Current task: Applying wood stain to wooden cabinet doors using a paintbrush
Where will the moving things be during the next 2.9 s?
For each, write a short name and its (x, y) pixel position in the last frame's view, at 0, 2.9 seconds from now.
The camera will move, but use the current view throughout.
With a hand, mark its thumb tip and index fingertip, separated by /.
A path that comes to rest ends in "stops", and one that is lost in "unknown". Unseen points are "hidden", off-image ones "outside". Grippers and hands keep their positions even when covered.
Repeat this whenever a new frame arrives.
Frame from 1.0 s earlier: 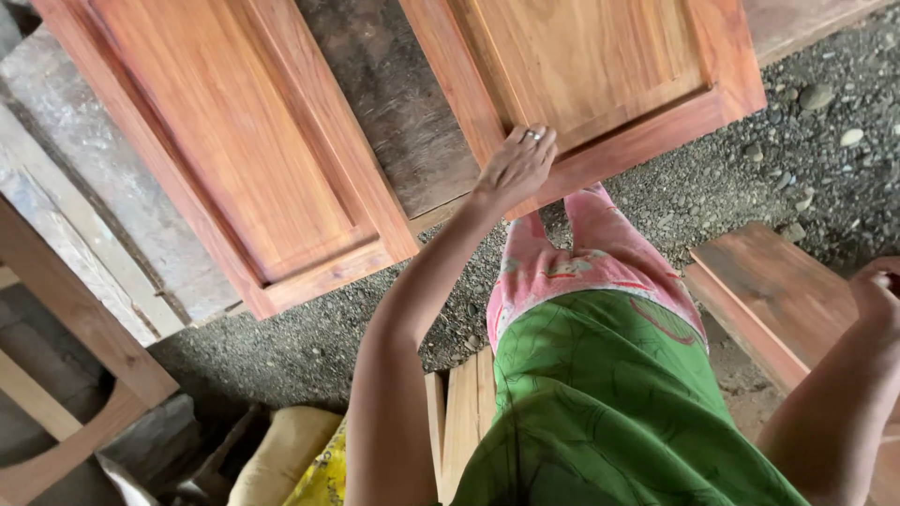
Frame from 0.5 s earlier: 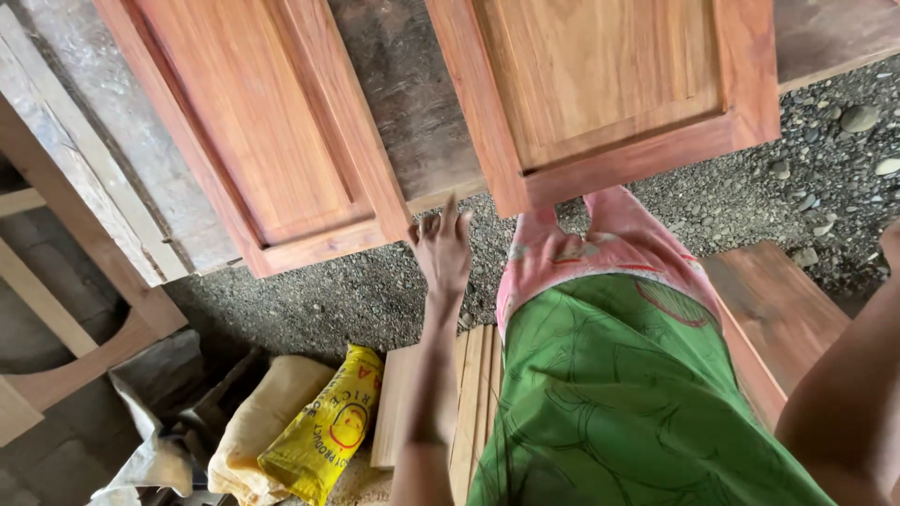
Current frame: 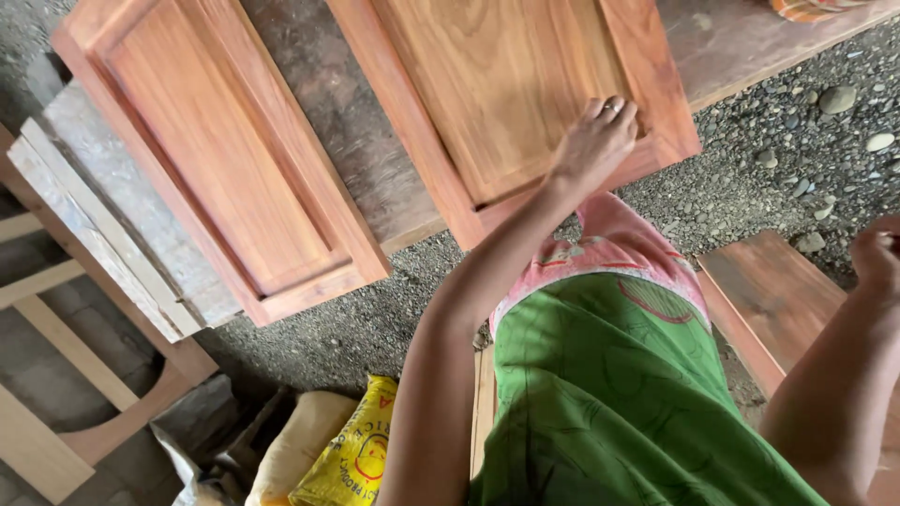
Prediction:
left hand: (608, 135)/(625, 118) (645, 108)/(637, 160)

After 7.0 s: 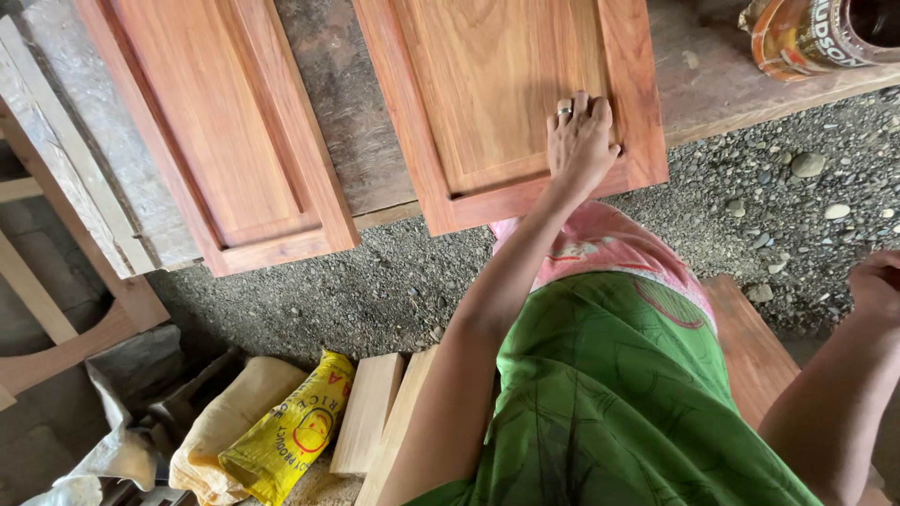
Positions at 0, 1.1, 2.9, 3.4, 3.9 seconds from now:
wide wooden cabinet door: (513, 91) (513, 91) (513, 91) (439, 56) (453, 62)
left hand: (617, 146)/(601, 114) (712, 229)/(713, 232) (443, 241)/(467, 262) (361, 221)/(403, 205) (395, 240)/(409, 237)

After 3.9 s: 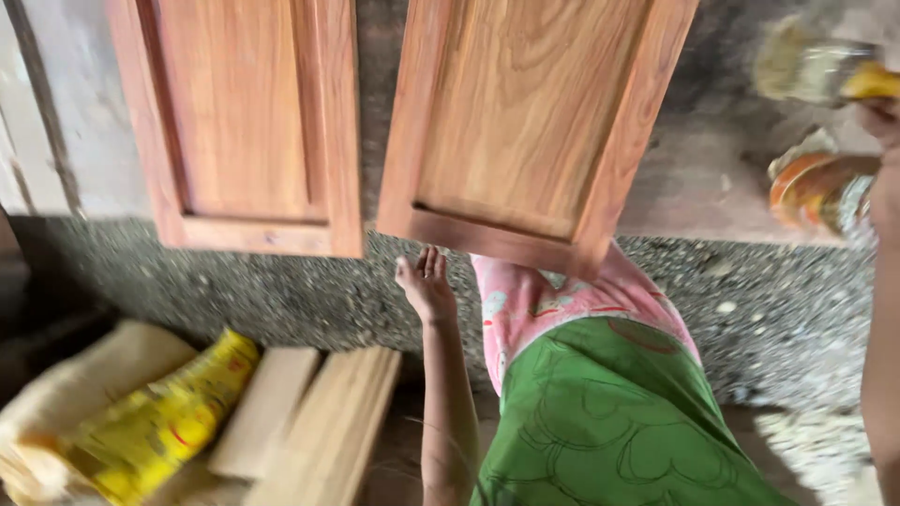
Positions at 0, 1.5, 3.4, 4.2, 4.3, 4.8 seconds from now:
wide wooden cabinet door: (532, 119) (536, 129) (550, 47) stops
yellow-handled paintbrush: (841, 73) (671, 160) outside outside outside outside
left hand: (397, 262)/(405, 258) (536, 280)/(545, 268) (546, 272)/(550, 260) stops
right hand: (859, 112)/(870, 91) (669, 163)/(665, 154) outside outside outside outside

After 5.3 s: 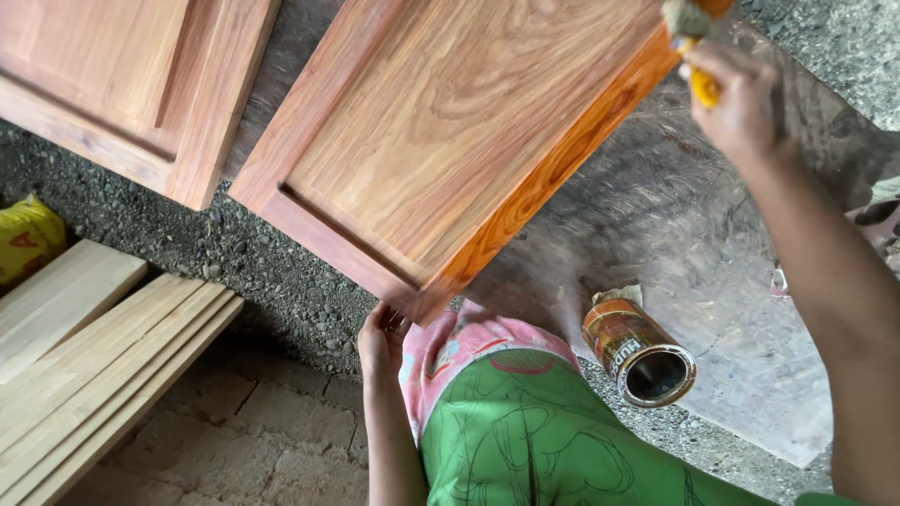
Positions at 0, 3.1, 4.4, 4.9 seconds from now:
wide wooden cabinet door: (461, 115) (462, 120) (459, 129) (432, 173)
yellow-handled paintbrush: (695, 59) (739, 34) hidden (612, 159)
right hand: (692, 66)/(687, 51) (720, 31)/(714, 45) unknown

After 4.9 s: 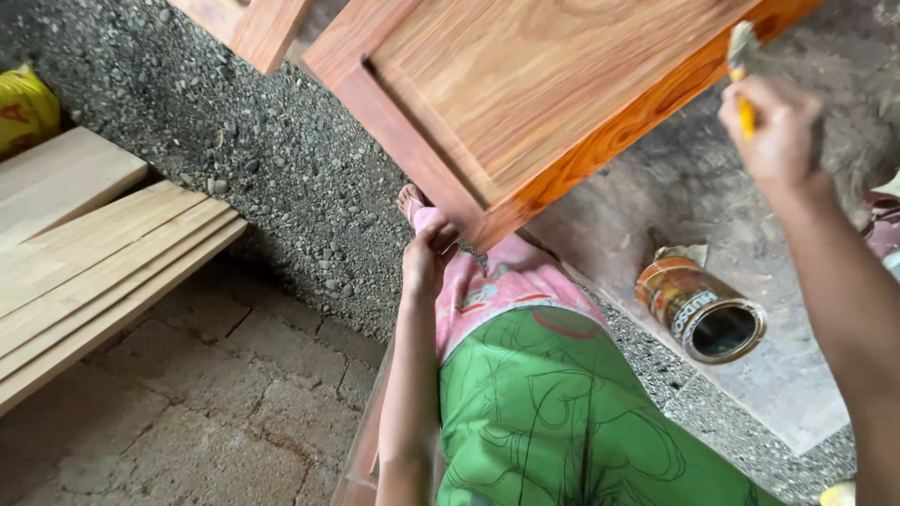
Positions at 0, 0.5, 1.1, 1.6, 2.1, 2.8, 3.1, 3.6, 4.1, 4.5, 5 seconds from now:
wide wooden cabinet door: (534, 73) (486, 141) (486, 141) (486, 141) (486, 141) (477, 150) (477, 148) (480, 151) (475, 149) stops
yellow-handled paintbrush: (741, 84) (504, 272) (542, 213) (523, 247) (524, 273) (533, 248) (512, 255) (514, 243) (477, 291) (475, 307) (483, 306)
left hand: (435, 226)/(446, 219) (366, 244)/(384, 235) (321, 263)/(344, 251) (347, 225)/(363, 217) (382, 152)/(392, 150) (376, 149)/(394, 145) (375, 151)/(394, 145) (378, 150)/(397, 147) stops
right hand: (728, 99)/(728, 99) (490, 283)/(496, 282) (540, 219)/(537, 239) (509, 260)/(509, 255) (502, 266)/(505, 268) (523, 231)/(522, 241) (504, 239)/(507, 249) (507, 249)/(505, 255) (470, 296)/(471, 294) (476, 300)/(472, 304) (480, 298)/(480, 296)

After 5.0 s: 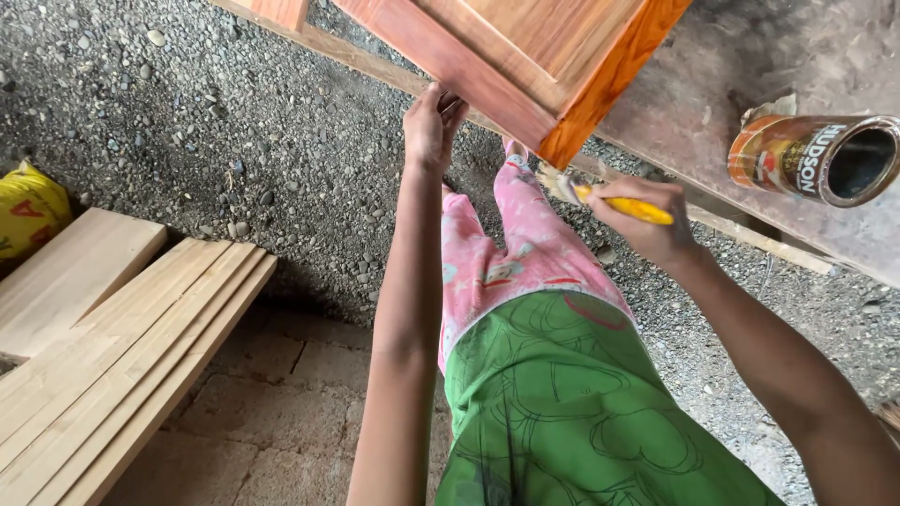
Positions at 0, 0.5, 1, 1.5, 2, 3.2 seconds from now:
wide wooden cabinet door: (532, 49) (545, 36) outside outside outside outside
yellow-handled paintbrush: (605, 200) (686, 67) (669, 84) (766, 29) (432, 12) (504, 85)
left hand: (435, 84)/(452, 82) (431, 81)/(446, 79) (428, 84)/(444, 78) (419, 66)/(429, 73) (338, 29)/(362, 27) outside/(337, 25)
right hand: (597, 193)/(600, 188) (675, 63)/(680, 57) (659, 99)/(684, 128) (736, 24)/(754, 18) (422, 34)/(420, 22) (495, 110)/(489, 96)

